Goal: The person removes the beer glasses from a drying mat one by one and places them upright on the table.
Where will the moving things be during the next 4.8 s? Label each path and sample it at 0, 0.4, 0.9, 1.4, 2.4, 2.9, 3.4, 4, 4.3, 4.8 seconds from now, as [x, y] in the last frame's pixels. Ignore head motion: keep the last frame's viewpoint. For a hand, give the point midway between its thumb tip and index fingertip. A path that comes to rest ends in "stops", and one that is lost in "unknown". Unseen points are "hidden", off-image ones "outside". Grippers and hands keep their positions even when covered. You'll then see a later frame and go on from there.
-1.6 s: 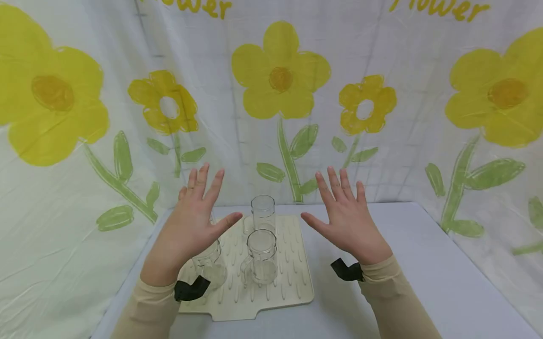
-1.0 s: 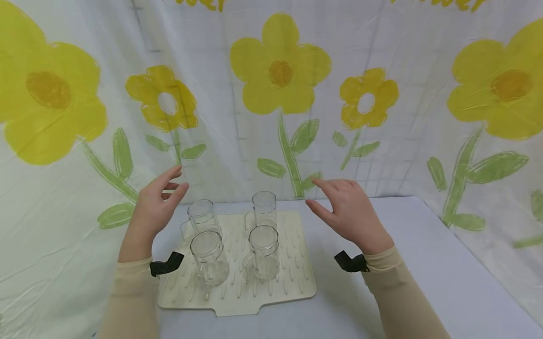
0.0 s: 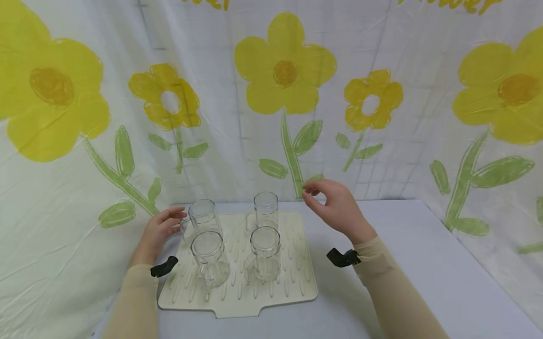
clear glass beer mug: [266, 210] [266, 210] [266, 210] [264, 210] [264, 204] [273, 183] [286, 177] [306, 183] [310, 184] [311, 184]
right hand: [299, 193] [280, 192] [258, 198] [255, 203] [256, 195] [266, 174] [284, 170] [309, 178] [313, 179] [315, 179]

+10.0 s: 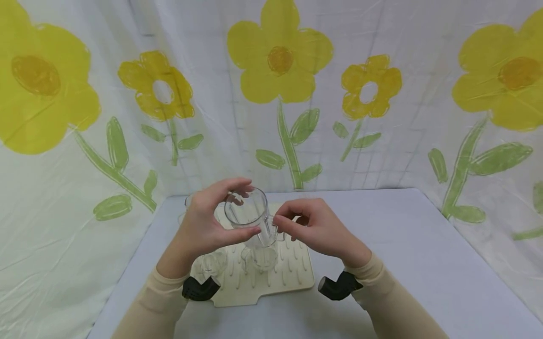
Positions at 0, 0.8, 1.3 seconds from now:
clear glass beer mug: [253, 216] [257, 214] [291, 197]
left hand: [252, 206] [248, 206] [206, 183]
right hand: [271, 226] [278, 222] [312, 207]

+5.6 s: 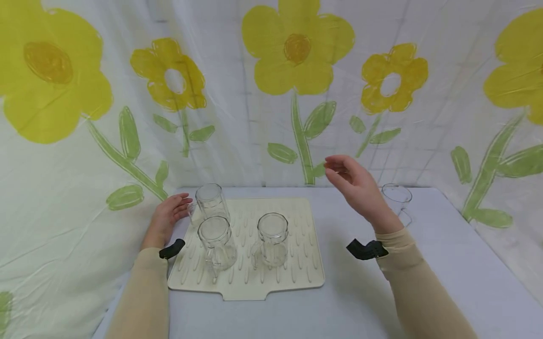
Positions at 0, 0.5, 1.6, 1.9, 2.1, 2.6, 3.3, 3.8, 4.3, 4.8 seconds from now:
clear glass beer mug: [273, 239] [273, 239] [272, 239] [273, 240] [273, 238] [278, 216] [292, 194] [294, 194] [292, 196] [288, 195]
left hand: [182, 196] [182, 195] [182, 195] [181, 193] [179, 188] [168, 169] [200, 169] [253, 196] [275, 210] [269, 207]
right hand: [323, 167] [280, 189] [260, 229] [261, 229] [262, 227] [273, 207] [301, 183] [307, 182] stops

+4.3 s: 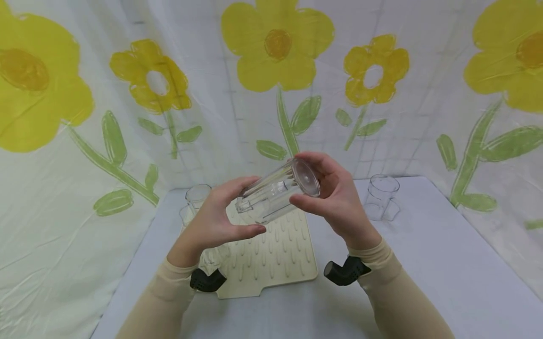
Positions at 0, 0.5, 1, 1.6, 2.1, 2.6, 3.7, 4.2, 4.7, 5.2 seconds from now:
clear glass beer mug: [278, 192] [274, 192] [261, 190] [248, 198] [240, 207] [239, 207] [248, 206] [253, 202] [290, 189] [318, 183]
left hand: [261, 207] [255, 204] [234, 192] [225, 186] [237, 193] [238, 195] [249, 201] [240, 195] [176, 167] [149, 162]
right hand: [290, 179] [289, 180] [285, 185] [266, 207] [247, 226] [254, 219] [267, 217] [274, 212] [309, 199] [332, 191]

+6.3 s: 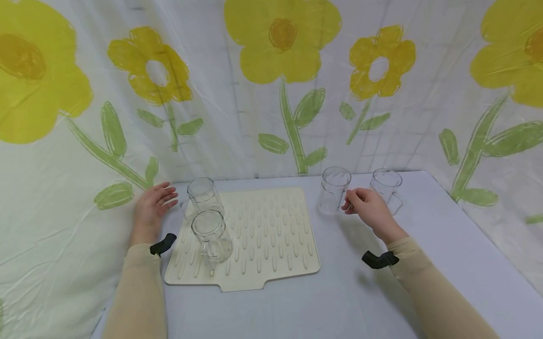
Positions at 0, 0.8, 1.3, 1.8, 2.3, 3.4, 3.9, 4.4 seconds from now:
clear glass beer mug: [212, 236] [212, 236] [212, 236] [212, 236] [212, 236] [208, 233] [209, 232] [217, 214]
left hand: [163, 185] [170, 191] [171, 193] stops
right hand: [343, 198] [341, 200] [347, 193] [322, 171] [247, 195] [205, 232] [205, 231] [215, 214]

